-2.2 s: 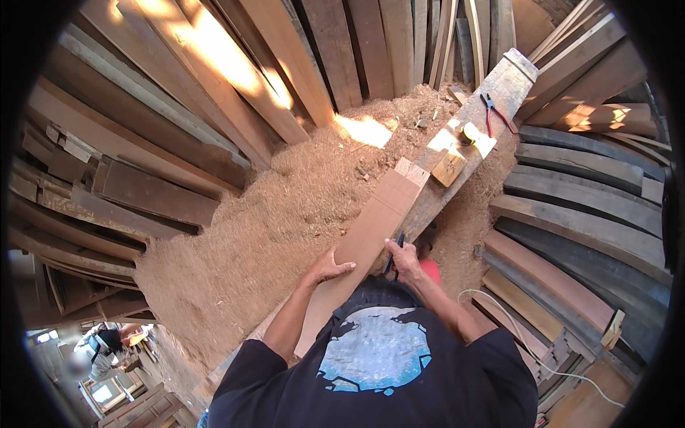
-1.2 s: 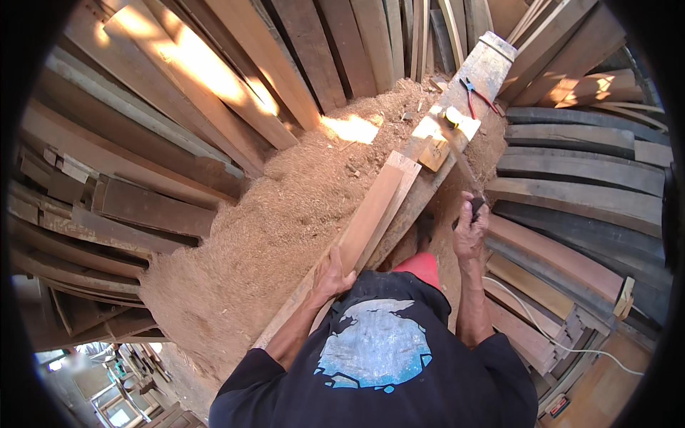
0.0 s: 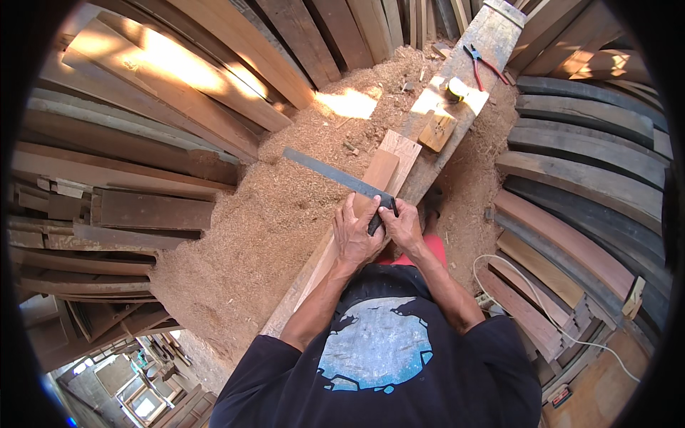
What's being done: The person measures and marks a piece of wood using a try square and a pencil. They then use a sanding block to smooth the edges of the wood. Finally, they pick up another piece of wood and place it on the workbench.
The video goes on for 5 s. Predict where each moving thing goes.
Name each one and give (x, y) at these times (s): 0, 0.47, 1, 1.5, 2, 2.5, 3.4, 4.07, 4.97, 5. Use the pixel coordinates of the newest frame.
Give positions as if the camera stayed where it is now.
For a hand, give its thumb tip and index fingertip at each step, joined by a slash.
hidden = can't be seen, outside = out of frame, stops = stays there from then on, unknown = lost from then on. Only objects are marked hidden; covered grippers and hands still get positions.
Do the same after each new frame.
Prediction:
black pencil: (394, 208) (394, 207) (423, 192) (389, 185) (400, 199) (397, 203) (413, 176) (385, 183) (389, 185) (392, 187)
right hand: (381, 208)/(379, 209) (381, 208)/(378, 209) (421, 183)/(417, 178) (390, 185)/(390, 185) (391, 202)/(395, 208) (389, 202)/(387, 209) (414, 176)/(413, 174) (386, 183)/(383, 184) (388, 184)/(388, 184) (391, 185)/(391, 185)

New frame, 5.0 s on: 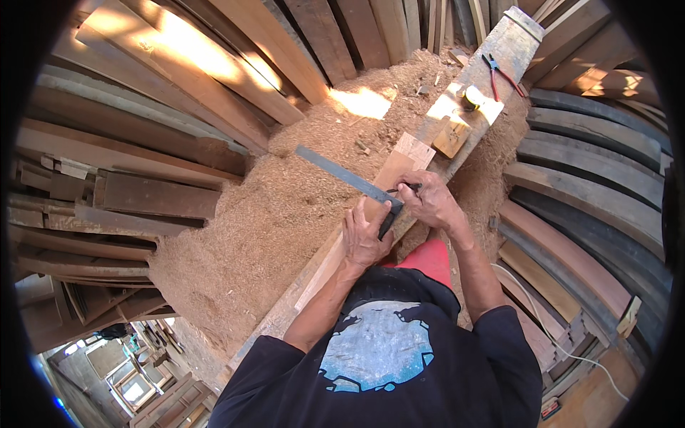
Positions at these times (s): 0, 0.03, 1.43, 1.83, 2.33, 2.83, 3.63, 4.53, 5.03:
reddish-brown wooden plank: (349, 230) (350, 230) (350, 229) (350, 231) (350, 231) (349, 232) (356, 234) (352, 245) (346, 255)
metal try square with black handle: (353, 180) (354, 180) (356, 176) (355, 176) (354, 176) (354, 175) (482, 76) (473, 74) (475, 74)
black pencil: (402, 188) (405, 190) (403, 187) (409, 189) (397, 185) (409, 197) (512, 113) (486, 101) hidden
left hand: (388, 230)/(389, 202) (388, 229)/(389, 202) (391, 226)/(390, 198) (391, 226)/(390, 198) (391, 226)/(389, 197) (394, 223)/(385, 193) (379, 222)/(354, 197) (384, 224)/(354, 198) (390, 217)/(361, 198)
right hand: (402, 187)/(401, 187) (404, 188)/(404, 188) (404, 190)/(398, 183) (409, 189)/(407, 188) (397, 188)/(392, 184) (403, 199)/(406, 201) (504, 108)/(500, 111) (485, 106)/(488, 93) (417, 135)/(408, 116)

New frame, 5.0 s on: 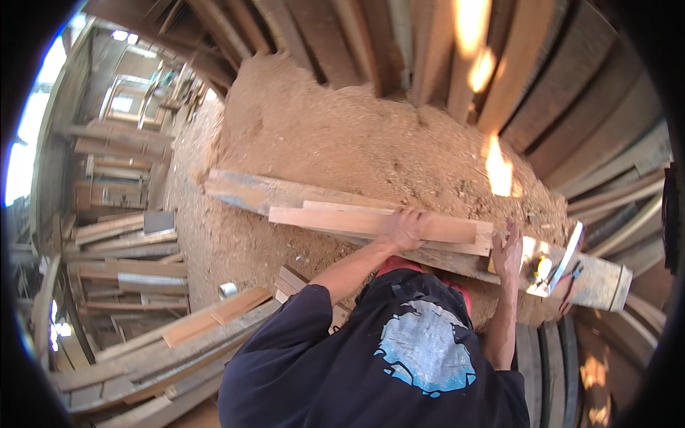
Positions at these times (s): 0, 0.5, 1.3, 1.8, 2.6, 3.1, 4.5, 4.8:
reddish-brown wooden plank: (375, 224) (381, 213) (377, 216) (372, 214) (363, 226) (343, 190) (407, 220) (412, 217)
left hand: (422, 244)/(426, 212) (441, 213)/(437, 175) (342, 226)/(337, 199) (338, 226)/(324, 207) (352, 240)/(373, 232) (323, 192)/(340, 185) (393, 235)/(396, 208) (426, 236)/(436, 206)
right hand: (496, 235)/(507, 220) (478, 216)/(483, 200) (471, 227)/(485, 205) (426, 239)/(432, 214) (409, 272)/(418, 247) (376, 243)/(391, 221) (498, 259)/(515, 260) (491, 275)/(504, 251)

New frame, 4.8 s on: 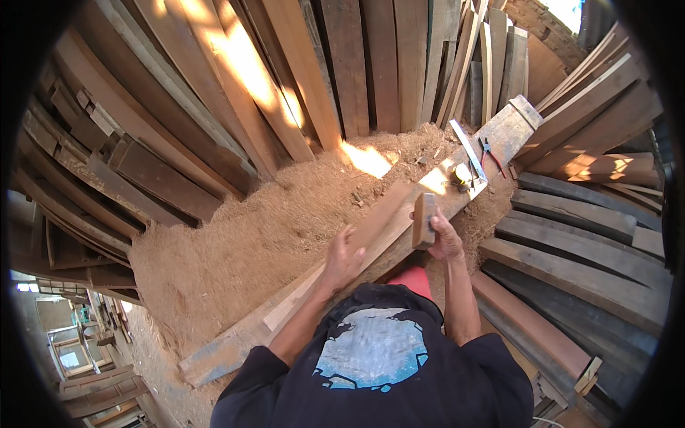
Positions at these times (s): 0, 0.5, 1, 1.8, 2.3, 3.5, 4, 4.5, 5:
reddish-brown wooden plank: (345, 253) (345, 253) (352, 251) (358, 259) (362, 257) (383, 263) (364, 277) (390, 264) (390, 254)
pale knotty wooden plank: (366, 257) (366, 257) (366, 257) (366, 257) (366, 257) (366, 257) (350, 259) (365, 259) (369, 245)
wooden sanding block: (424, 221) (376, 255) (406, 238) (403, 239) (412, 232) (439, 246) (433, 246) (439, 256) (438, 241)
left hand: (363, 251)/(348, 227) (365, 239)/(373, 228) (359, 261)/(351, 230) (363, 272)/(355, 245) (364, 273)/(356, 246) (399, 267)/(397, 239) (386, 224)/(377, 221) (408, 268)/(410, 234) (407, 256)/(409, 224)
right hand: (431, 220)/(423, 198) (389, 240)/(369, 233) (409, 227)/(418, 218) (401, 228)/(421, 225) (405, 228)/(426, 225) (447, 233)/(439, 229) (438, 236)/(433, 237) (446, 251)/(439, 250) (445, 237)/(439, 236)

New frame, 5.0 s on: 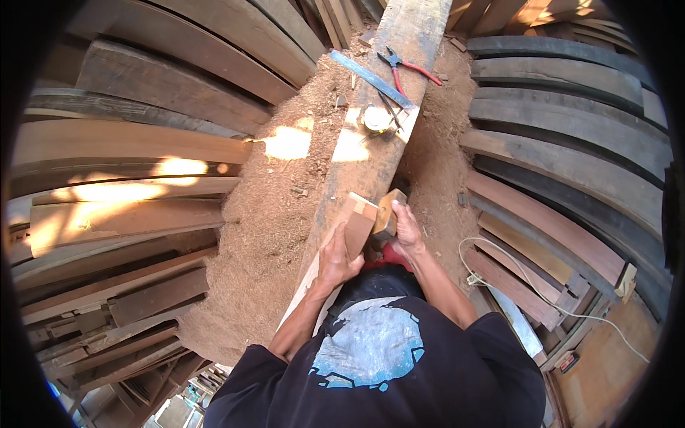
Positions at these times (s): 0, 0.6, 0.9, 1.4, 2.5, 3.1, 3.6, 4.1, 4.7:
reddish-brown wooden plank: (347, 255) (356, 257) (355, 257) (355, 254) (329, 262) (321, 278) (330, 251) (327, 254) (326, 257)
wooden sanding block: (389, 215) (394, 233) (390, 241) (394, 228) (386, 206) (373, 204) (360, 208) (354, 227) (350, 242)
left hand: (360, 255)/(344, 222) (370, 261)/(356, 224) (370, 261)/(357, 225) (370, 261)/(357, 223) (339, 244)/(317, 214) (329, 301)/(311, 279) (336, 279)/(316, 263) (323, 276)/(316, 275) (324, 277)/(317, 269)
right hand: (396, 204)/(393, 199) (397, 215)/(388, 214) (396, 214)/(388, 216) (396, 204)/(388, 210) (385, 196)/(392, 176) (359, 205)/(385, 184) (344, 213)/(371, 187) (340, 232)/(366, 207) (338, 254)/(360, 226)

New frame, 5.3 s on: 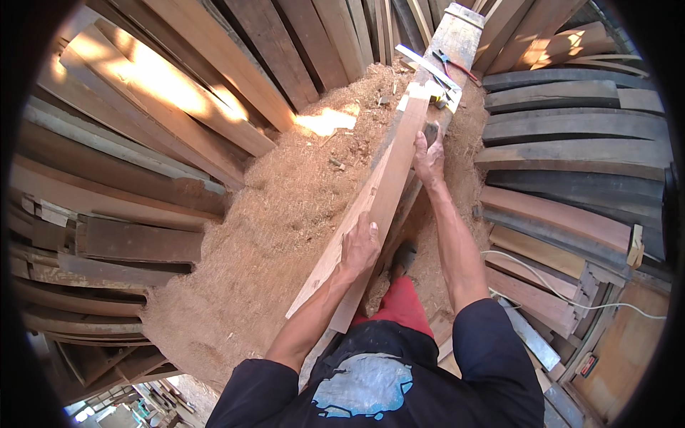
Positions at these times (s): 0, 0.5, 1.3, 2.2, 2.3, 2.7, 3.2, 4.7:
reddish-brown wooden plank: (382, 209) (380, 205) (380, 219) (378, 213) (377, 215) (380, 205) (378, 212) (428, 302)
pale knotty wooden plank: (345, 233) (345, 233) (345, 233) (345, 233) (339, 241) (339, 262) (347, 401) (347, 401)
wooden sanding block: (429, 136) (383, 262) (394, 243) (355, 325) (361, 328) (374, 297) (375, 288) (506, 376)
left hand: (372, 226)/(364, 213) (365, 214)/(363, 209) (350, 276)/(350, 256) (347, 268)/(346, 250) (332, 261)/(330, 244) (322, 290)/(308, 282) (369, 277)/(345, 244) (427, 374)/(454, 354)
right hand: (417, 132)/(436, 123) (371, 268)/(395, 245) (380, 252)/(405, 231) (347, 329)/(370, 307) (353, 330)/(368, 311) (373, 296)/(368, 285) (365, 290)/(366, 281) (519, 391)/(506, 339)

